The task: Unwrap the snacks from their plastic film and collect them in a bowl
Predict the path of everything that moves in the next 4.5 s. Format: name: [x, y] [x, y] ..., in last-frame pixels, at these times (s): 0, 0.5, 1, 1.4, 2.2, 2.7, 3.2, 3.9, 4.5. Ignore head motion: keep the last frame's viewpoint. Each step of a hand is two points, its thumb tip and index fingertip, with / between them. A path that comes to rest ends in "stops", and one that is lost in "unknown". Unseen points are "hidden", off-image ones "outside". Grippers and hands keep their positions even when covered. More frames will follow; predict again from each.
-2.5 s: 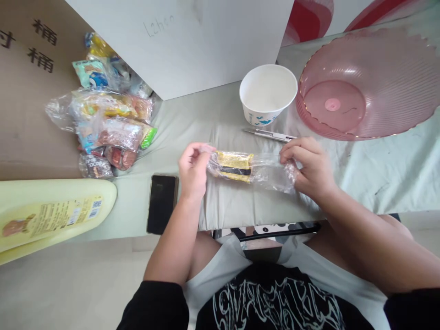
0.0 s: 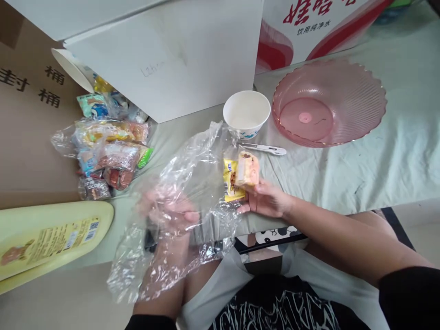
yellow and orange snack packets: [241, 174] [284, 157] [308, 111] stops
clear plastic film: [180, 206] [194, 165] [208, 186] [232, 191] [235, 170] [235, 178] [235, 176] [243, 189] [228, 207]
left hand: [148, 188]/[166, 204] [159, 168]/[165, 171] [182, 174]/[197, 189] [160, 162]/[208, 159] [193, 169]/[185, 160] [195, 171]/[187, 162] [175, 173]/[179, 180] [206, 169]/[201, 184] [196, 162]/[195, 178]
right hand: [250, 189]/[233, 176] [264, 171]/[267, 158] unknown

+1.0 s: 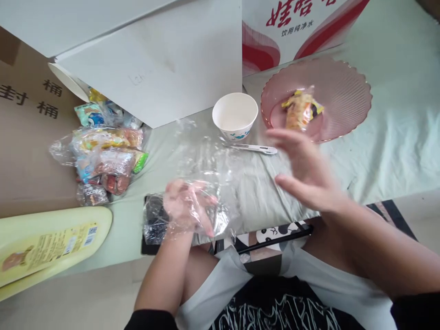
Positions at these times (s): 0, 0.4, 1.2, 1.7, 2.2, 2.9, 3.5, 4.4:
clear plastic film: [199, 188] [221, 192] [224, 172] [225, 180] [223, 178] [232, 190] [217, 209] [222, 177]
left hand: [173, 178]/[190, 192] [148, 168]/[198, 162] [184, 173]/[176, 164] [186, 175]/[179, 166] [166, 177]/[171, 184] [196, 172]/[193, 187] [184, 166]/[187, 181] [209, 170]/[211, 175]

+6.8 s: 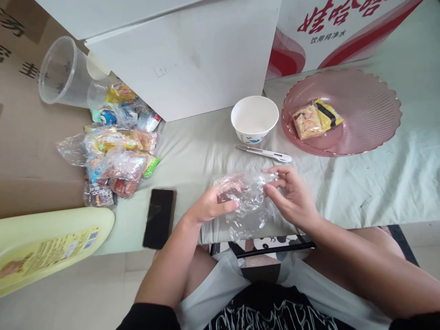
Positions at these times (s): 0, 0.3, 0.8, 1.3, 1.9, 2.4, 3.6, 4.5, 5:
clear plastic film: [247, 200] [242, 193] [246, 185] [249, 188] [247, 196] [251, 181] hidden [262, 120] [262, 120]
blue and brown snack packets: [126, 166] [126, 166] [126, 166] [126, 166] [126, 166] [126, 166] [126, 166] [134, 159] [237, 179]
clear plastic film: [126, 165] [126, 165] [126, 165] [126, 165] [126, 165] [126, 165] [126, 165] [134, 158] [239, 179]
left hand: [240, 202]/[246, 191] [225, 183]/[232, 193] [218, 177]/[220, 164] [237, 186]/[232, 180] [230, 185]/[230, 198] [239, 190]/[236, 172] [268, 125]/[274, 127] [147, 175]/[127, 159] [225, 192]/[233, 179]
right hand: [262, 186]/[265, 176] [264, 188]/[271, 166] [265, 183]/[268, 168] [257, 188]/[263, 195] [266, 183]/[268, 191] [257, 192]/[265, 194] [275, 177]/[273, 175] [259, 188]/[260, 186] [274, 168]/[269, 161]

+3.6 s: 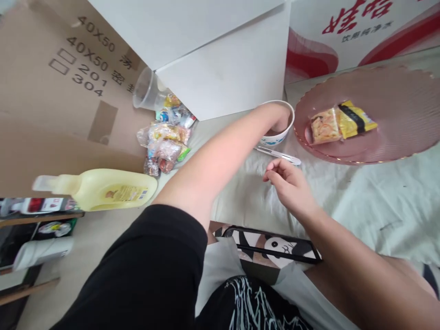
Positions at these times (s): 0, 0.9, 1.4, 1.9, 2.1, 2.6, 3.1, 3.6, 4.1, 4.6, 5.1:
white utility knife: [279, 155] [279, 155] [278, 155] [275, 153] [261, 162] [251, 167] [271, 160] [287, 163] stops
blue and brown snack packets: [167, 151] [170, 145] [233, 168] [215, 152] [220, 156] [229, 159] [220, 158] [237, 183] [241, 180] [243, 178] [234, 171]
clear plastic film: [167, 150] [171, 144] [234, 168] [217, 153] [222, 157] [231, 158] [221, 159] [233, 178] [241, 179] [236, 177] [236, 171]
left hand: [280, 126]/[285, 128] [178, 158]/[167, 145] [222, 177]/[236, 170] [225, 163]/[213, 149] [231, 166]/[216, 146] [240, 172]/[225, 149] [220, 162]/[215, 159] [233, 170]/[233, 172] [228, 170]/[230, 168] [222, 166]/[223, 170] [198, 154]/[204, 161]
right hand: [266, 173]/[266, 171] [256, 182]/[258, 181] [278, 168]/[276, 161] [276, 166]/[272, 165] [264, 169]/[263, 173] [252, 175]/[258, 186] [276, 170]/[280, 170] [247, 190]/[241, 173] [265, 173]/[263, 176] [266, 179]/[266, 178] [290, 160]/[291, 159]

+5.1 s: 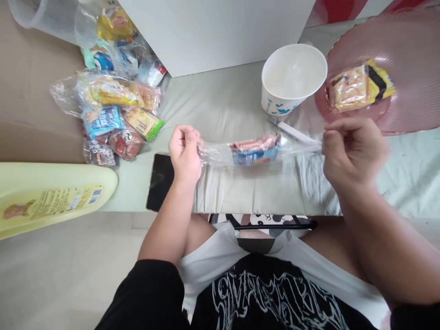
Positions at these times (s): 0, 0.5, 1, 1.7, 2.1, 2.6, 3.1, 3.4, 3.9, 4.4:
blue and brown snack packets: [254, 150] [250, 148] [251, 148] [256, 155] [256, 164] [254, 157] [253, 160] [254, 160] [257, 162] [261, 162]
clear plastic film: [258, 150] [272, 141] [273, 141] [255, 174] [267, 154] [254, 154] [245, 165] [240, 163] [236, 162] [236, 164]
left hand: [191, 127]/[195, 138] [238, 171]/[229, 143] [235, 177]/[238, 182] [249, 173]/[253, 150] [243, 182]/[254, 158] [234, 165]/[244, 146] [245, 161]/[242, 162] [235, 150]/[231, 153] [244, 156]/[234, 154] [243, 151]/[240, 156]
right hand: [325, 132]/[320, 131] [327, 132]/[320, 125] [315, 148]/[318, 124] [272, 170]/[275, 160] [270, 171]/[266, 167] [252, 173]/[258, 151] [264, 168]/[252, 148] [245, 187]/[251, 145] [255, 173]/[254, 142] [253, 171]/[254, 144]

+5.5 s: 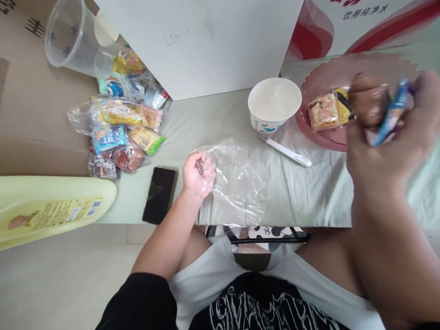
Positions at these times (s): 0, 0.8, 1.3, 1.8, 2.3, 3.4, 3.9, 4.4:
clear plastic film: [235, 179] [236, 190] [257, 168] [258, 168] [253, 178] [244, 161] [243, 160] [250, 162]
left hand: [200, 152]/[196, 163] [211, 157]/[215, 168] [230, 167]/[220, 145] [206, 153]/[210, 150] [235, 170]/[229, 162] [214, 154]/[209, 148] [209, 156]/[205, 156] [208, 152]/[209, 158]

